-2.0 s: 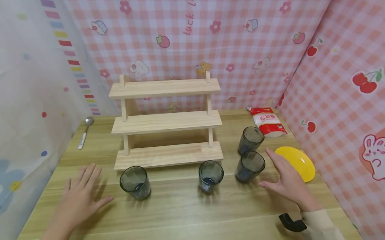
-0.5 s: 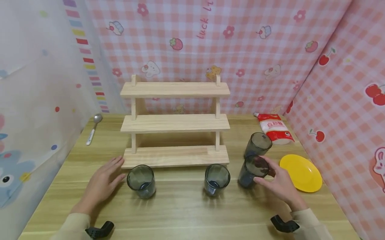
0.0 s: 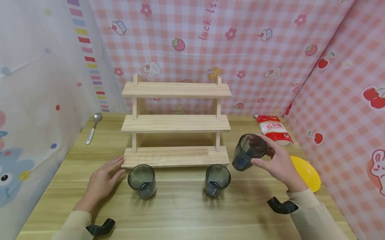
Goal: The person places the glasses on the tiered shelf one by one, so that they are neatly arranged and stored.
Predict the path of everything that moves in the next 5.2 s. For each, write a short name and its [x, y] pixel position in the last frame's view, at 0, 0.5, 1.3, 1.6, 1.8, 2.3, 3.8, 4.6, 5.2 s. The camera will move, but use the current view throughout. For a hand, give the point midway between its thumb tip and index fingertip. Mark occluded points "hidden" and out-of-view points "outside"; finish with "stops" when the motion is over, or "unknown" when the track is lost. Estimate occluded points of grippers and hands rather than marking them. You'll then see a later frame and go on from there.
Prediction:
smoky gray drinking glass: [248, 152] [222, 116] [186, 74] [182, 75] stops
right hand: [248, 146] [224, 108] [186, 64] [183, 63] [183, 65] [182, 70] [260, 141] [258, 142] [255, 142]

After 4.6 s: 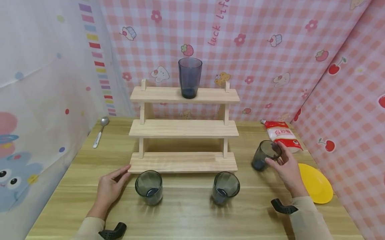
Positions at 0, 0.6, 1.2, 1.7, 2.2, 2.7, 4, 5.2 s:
smoky gray drinking glass: [265, 155] [264, 155] [259, 149] [232, 133] [204, 119] [194, 116] [191, 114] [191, 114]
right hand: [267, 148] [264, 148] [260, 142] [232, 125] [205, 107] [196, 104] [194, 102] [229, 182]

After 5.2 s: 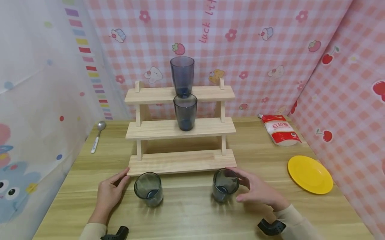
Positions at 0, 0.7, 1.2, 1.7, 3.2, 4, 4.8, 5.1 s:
smoky gray drinking glass: [225, 185] [224, 181] [224, 159] [219, 155] [211, 148] stops
right hand: [228, 179] [222, 174] [222, 154] [217, 149] [212, 143] [220, 140] [172, 180] [157, 185]

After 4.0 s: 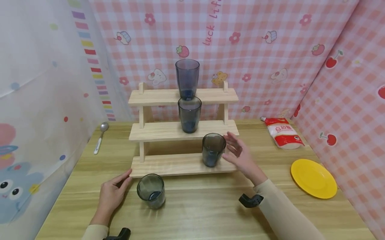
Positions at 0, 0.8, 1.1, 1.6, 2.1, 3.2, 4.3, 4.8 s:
smoky gray drinking glass: [152, 191] [152, 191] [152, 191] [150, 190] [156, 167] [155, 152] stops
right hand: [223, 142] [175, 182] [159, 187] [151, 187] [156, 162] [157, 147] [158, 150] [157, 151]

